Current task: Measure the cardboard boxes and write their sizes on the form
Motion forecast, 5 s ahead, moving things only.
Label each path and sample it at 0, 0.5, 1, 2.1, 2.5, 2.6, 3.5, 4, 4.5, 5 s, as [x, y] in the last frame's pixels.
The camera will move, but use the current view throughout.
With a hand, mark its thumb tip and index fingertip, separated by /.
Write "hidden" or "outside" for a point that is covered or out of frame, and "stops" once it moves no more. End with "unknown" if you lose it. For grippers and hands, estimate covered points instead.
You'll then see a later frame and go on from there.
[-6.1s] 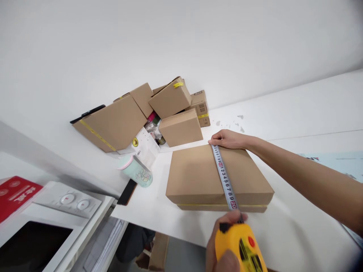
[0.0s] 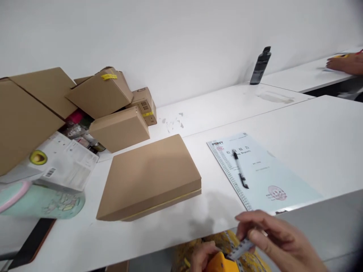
yellow tape measure: [221, 264] [175, 213] [143, 178] stops
black and clear pen: [240, 169] [240, 169] [293, 152] [257, 153] [264, 161] [265, 165] [263, 163] stops
right hand: [247, 226]/[235, 220] [239, 163]/[247, 166] [264, 151]/[253, 150] [234, 158]/[235, 165] [237, 162]/[242, 168] [236, 163]/[240, 166] [236, 164]/[243, 170] stops

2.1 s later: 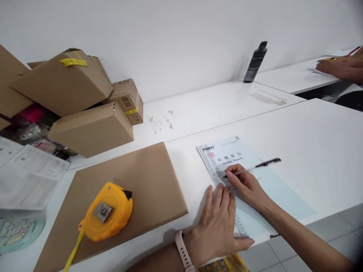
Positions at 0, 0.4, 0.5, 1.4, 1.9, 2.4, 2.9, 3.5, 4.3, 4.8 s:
black and clear pen: [252, 168] [259, 177] [260, 182] [257, 178] [257, 176] [257, 176] stops
right hand: [226, 172]/[227, 178] [229, 176]/[234, 182] [228, 176]/[231, 180] [228, 176]/[235, 183] [228, 177]/[237, 185] [228, 176]/[237, 184] [228, 176]/[237, 184] [229, 175]/[239, 183] stops

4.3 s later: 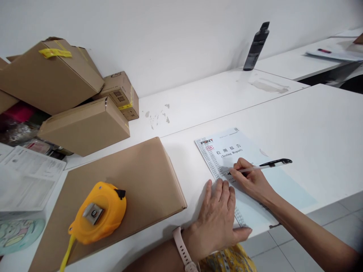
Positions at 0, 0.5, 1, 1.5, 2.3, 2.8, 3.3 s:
yellow tape measure: [99, 213] [99, 213] [99, 213] [99, 213] [106, 214] outside outside
black and clear pen: [260, 167] [260, 167] [260, 166] [243, 178] [249, 197] [249, 197] hidden
right hand: [229, 168]/[239, 176] [230, 168]/[239, 175] [230, 169]/[239, 175] [238, 166]/[225, 158] [254, 207]/[245, 200] outside [190, 171]/[201, 191]

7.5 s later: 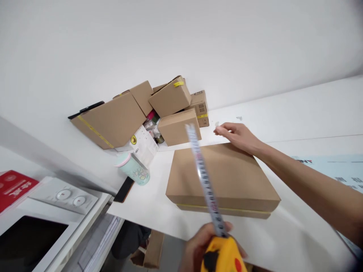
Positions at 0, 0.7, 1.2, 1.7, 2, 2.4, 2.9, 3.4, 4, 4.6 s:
yellow tape measure: [223, 257] [168, 209] [175, 207] [217, 216] [235, 219] [233, 216] [234, 220] [234, 222] [233, 215] [230, 196]
flat cardboard box with yellow tape: [220, 180] [220, 180] [227, 169] [220, 155] [219, 151] [216, 145] stops
left hand: [211, 250]/[225, 229] [164, 210]/[166, 192] [167, 208]/[174, 184] [224, 230]/[222, 187] [248, 228]/[242, 196] [242, 222]/[239, 196] [243, 226]/[239, 198] [243, 231]/[236, 196] [245, 222]/[229, 184] [244, 198]/[230, 171]
right hand: [215, 128]/[218, 138] [265, 207]/[255, 174] [269, 159]/[263, 150] [239, 121]/[242, 130] [236, 118]/[241, 126] [232, 118]/[217, 115] [228, 120]/[210, 121] stops

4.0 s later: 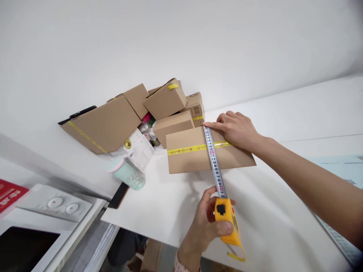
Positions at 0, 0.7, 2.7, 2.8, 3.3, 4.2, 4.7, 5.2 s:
yellow tape measure: [227, 221] [224, 201] hidden [187, 186] [191, 157] [185, 157] stops
left hand: [235, 231]/[222, 189] [234, 206]/[222, 176] unknown
right hand: [221, 125]/[204, 125] [222, 125]/[204, 126] [347, 203]/[354, 214] [349, 195]/outside outside [337, 195]/[348, 203] [343, 200]/[360, 216] [341, 203]/[358, 220]

